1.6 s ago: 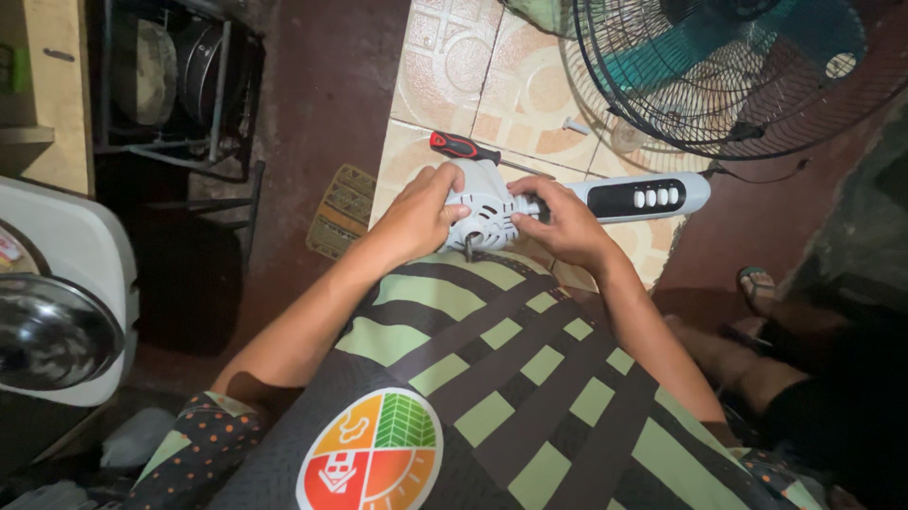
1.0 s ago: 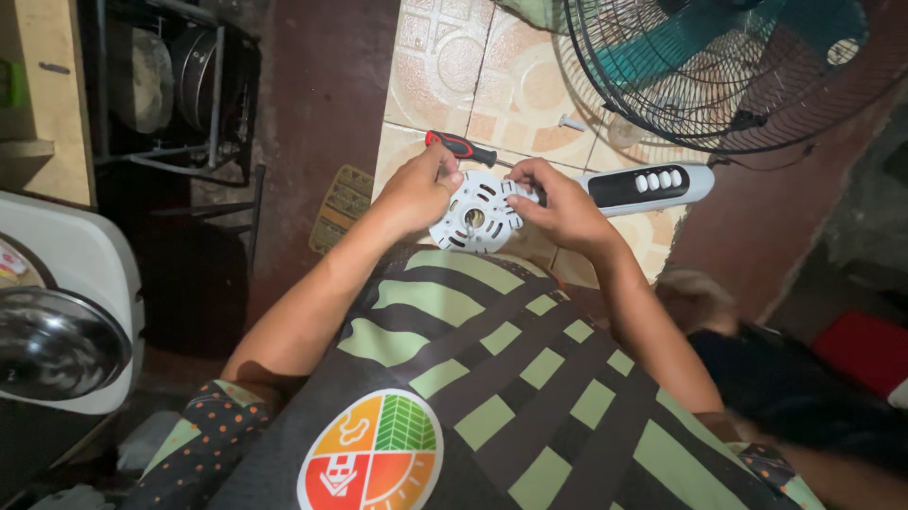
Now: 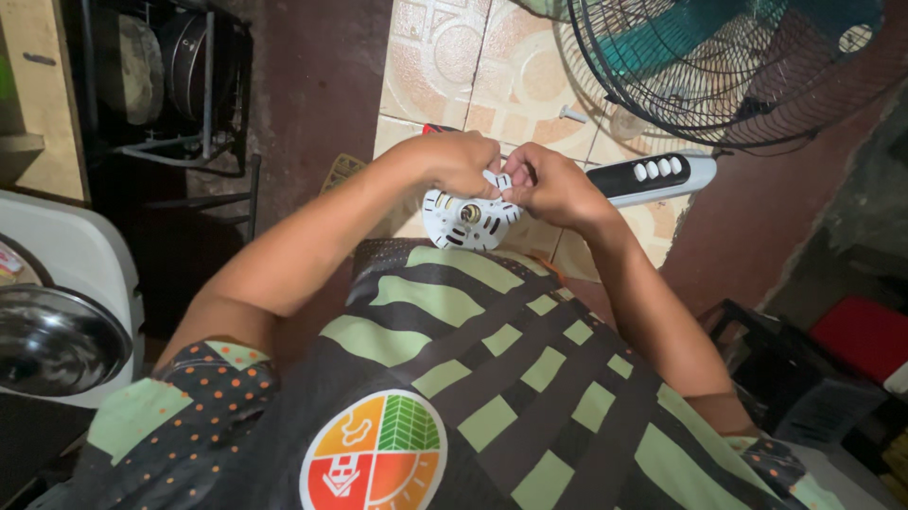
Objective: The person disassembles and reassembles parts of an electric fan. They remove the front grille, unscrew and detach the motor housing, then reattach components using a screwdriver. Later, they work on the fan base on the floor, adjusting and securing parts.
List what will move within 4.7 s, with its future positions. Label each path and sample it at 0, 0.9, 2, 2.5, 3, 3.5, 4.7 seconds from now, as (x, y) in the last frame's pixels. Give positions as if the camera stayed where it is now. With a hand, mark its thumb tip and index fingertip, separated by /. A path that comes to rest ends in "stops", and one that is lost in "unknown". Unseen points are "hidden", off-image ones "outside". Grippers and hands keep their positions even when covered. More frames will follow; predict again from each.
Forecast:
left hand: (493, 199)/(489, 171) (492, 200)/(481, 188) stops
right hand: (505, 197)/(508, 176) (501, 190)/(504, 178) (499, 191)/(499, 172) (502, 177)/(501, 168) (505, 194)/(506, 173) (506, 198)/(500, 180) (502, 196)/(491, 185)

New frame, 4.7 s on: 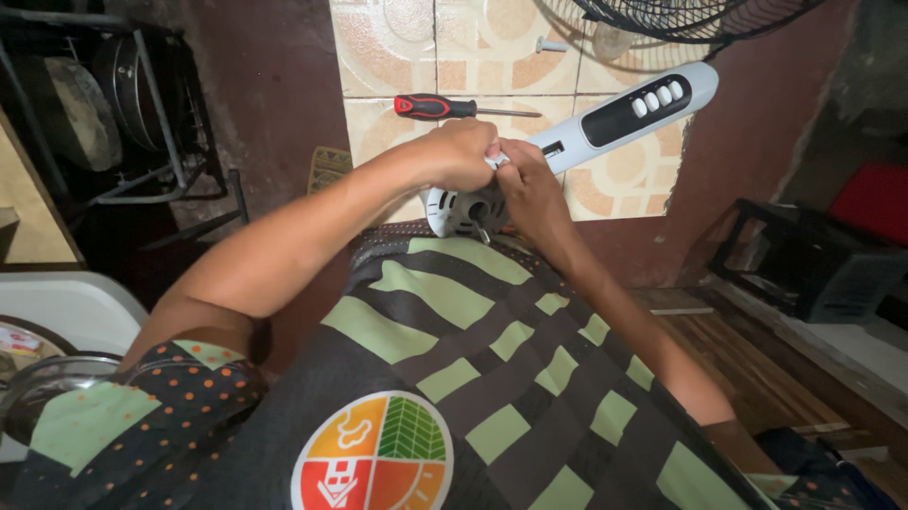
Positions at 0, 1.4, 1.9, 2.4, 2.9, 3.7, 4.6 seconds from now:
white fan motor housing with control column: (480, 207) (479, 208) (479, 208) (480, 207) (481, 207) (495, 184) (492, 194)
red and black screwdriver: (458, 109) (458, 109) (458, 109) (458, 109) (458, 109) (471, 94) (653, 219)
left hand: (480, 167)/(487, 155) (474, 176)/(483, 163) (485, 164)/(475, 176) (477, 185)/(475, 160) (483, 181)/(479, 163) (489, 168)/(484, 151) (485, 163)/(479, 160)
right hand: (507, 165)/(492, 154) (501, 166)/(488, 155) (499, 166)/(487, 157) (499, 178)/(482, 157) (496, 180)/(490, 149) (486, 113)/(480, 91) (539, 199)/(546, 181)

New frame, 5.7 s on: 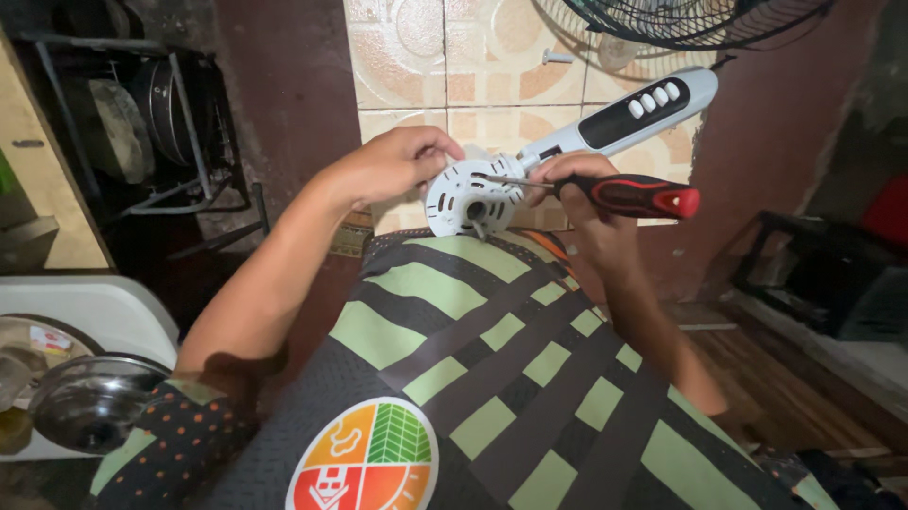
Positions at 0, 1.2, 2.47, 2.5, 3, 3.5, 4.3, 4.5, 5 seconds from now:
white fan motor housing with control column: (488, 193) (484, 186) (482, 190) (482, 190) (481, 187) (457, 190) (476, 158) (471, 146) (473, 134)
red and black screwdriver: (589, 188) (513, 97) (552, 136) (552, 141) (556, 142) (515, 218) (473, 83) (468, 90) (476, 70)
left hand: (447, 165)/(459, 163) (454, 183)/(437, 162) (443, 174)/(439, 165) (442, 173)/(439, 164) (439, 178)/(435, 156) (438, 175)/(442, 156) (446, 184)/(457, 154) (448, 178)/(447, 152) (444, 172)/(425, 160)
right hand: (563, 185)/(556, 177) (483, 130)/(489, 103) (511, 146)/(519, 139) (510, 147)/(518, 140) (512, 152)/(519, 141) (483, 202)/(480, 196) (490, 97)/(487, 87) (498, 95)/(493, 90) (511, 103)/(513, 100)

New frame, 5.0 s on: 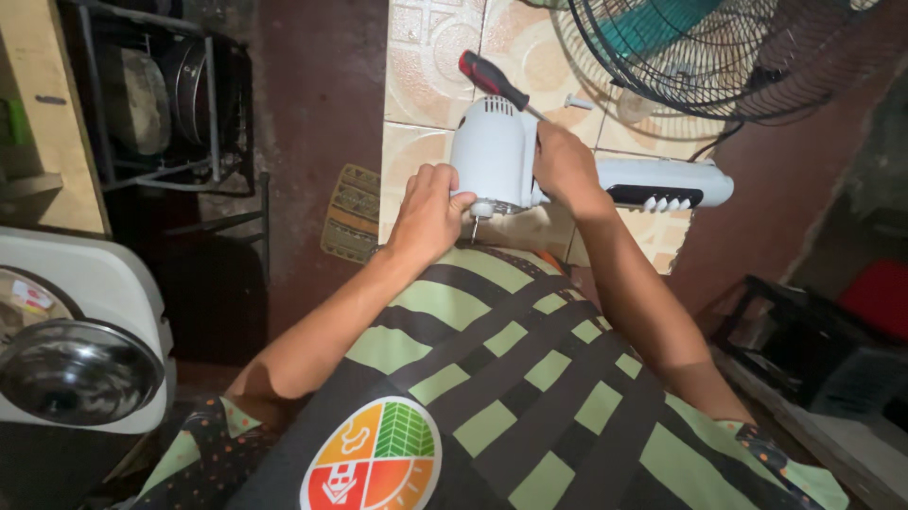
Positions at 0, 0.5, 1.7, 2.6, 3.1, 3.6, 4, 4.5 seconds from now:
white fan motor housing with control column: (499, 163) (495, 205) (499, 220) (496, 220) (483, 215) (472, 220) (476, 225) (465, 223)
left hand: (469, 195)/(453, 182) (459, 165)/(441, 169) (479, 204)/(465, 178) (479, 200)/(465, 175) (450, 221)/(431, 199) (440, 221)/(439, 198) (455, 226)/(441, 207) (455, 229)/(440, 213)
right hand: (537, 140)/(538, 136) (518, 170)/(513, 174) (486, 198)/(489, 179) (481, 194)/(481, 174) (473, 194)/(460, 170) (453, 205)/(440, 184) (450, 208)/(438, 191) (450, 210)/(441, 192)

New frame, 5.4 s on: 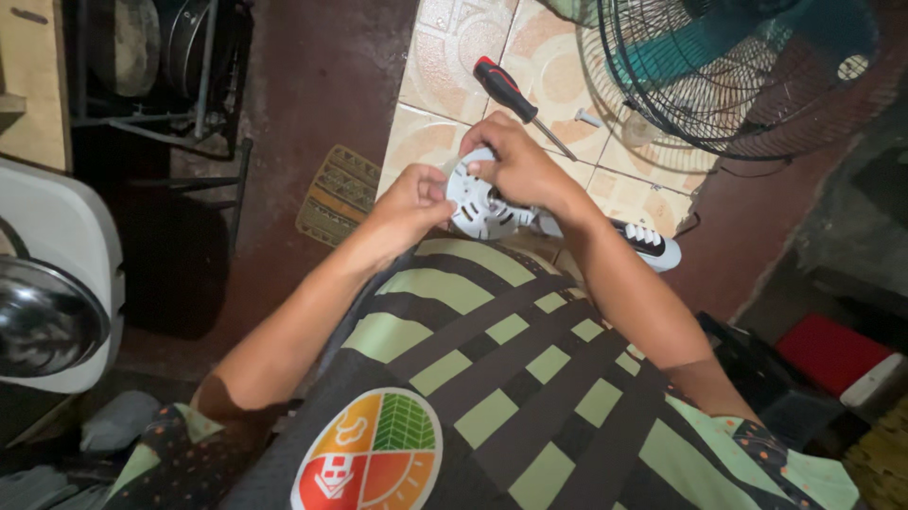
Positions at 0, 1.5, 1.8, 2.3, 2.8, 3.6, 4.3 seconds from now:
white fan motor housing with control column: (485, 205) (476, 183) (474, 172) (484, 199) (487, 201) (492, 208) (491, 195)
right hand: (472, 172)/(469, 152) (461, 167)/(453, 127) (466, 210)/(473, 144) (457, 191)/(436, 153) (451, 198)/(431, 167) (452, 200)/(435, 170) (467, 174)/(460, 151)

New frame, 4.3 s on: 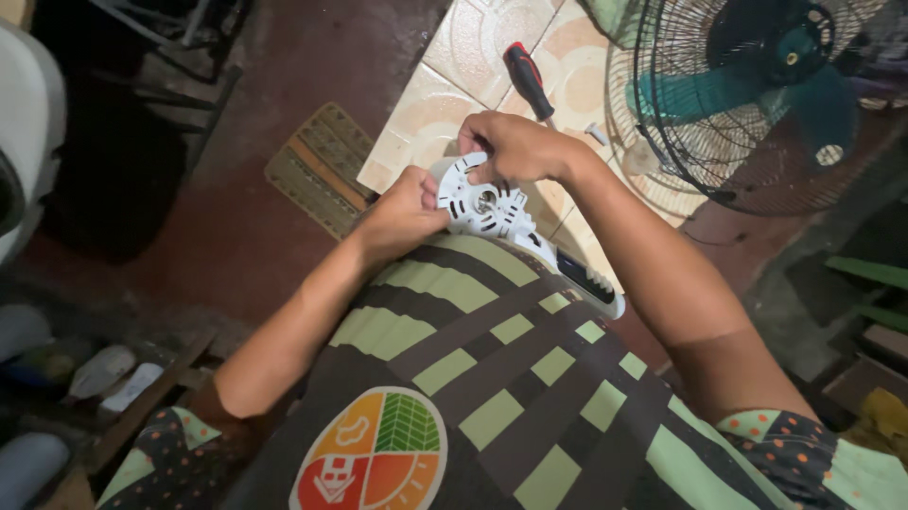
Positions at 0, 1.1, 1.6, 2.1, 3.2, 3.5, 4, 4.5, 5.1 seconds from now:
left hand: (447, 211)/(437, 188) (461, 202)/(451, 179) (461, 203)/(449, 180) (458, 201)/(447, 181) (462, 200)/(449, 180) (460, 192)/(451, 180) (466, 180)/(449, 179) (459, 180)/(448, 168) (455, 195)/(453, 175)
right hand: (474, 183)/(472, 158) (469, 187)/(462, 169) (467, 188)/(462, 168) (468, 188)/(462, 172) (457, 177)/(454, 173) (469, 183)/(460, 166) (469, 180)/(463, 171) (471, 171)/(470, 152) (468, 182)/(474, 162)

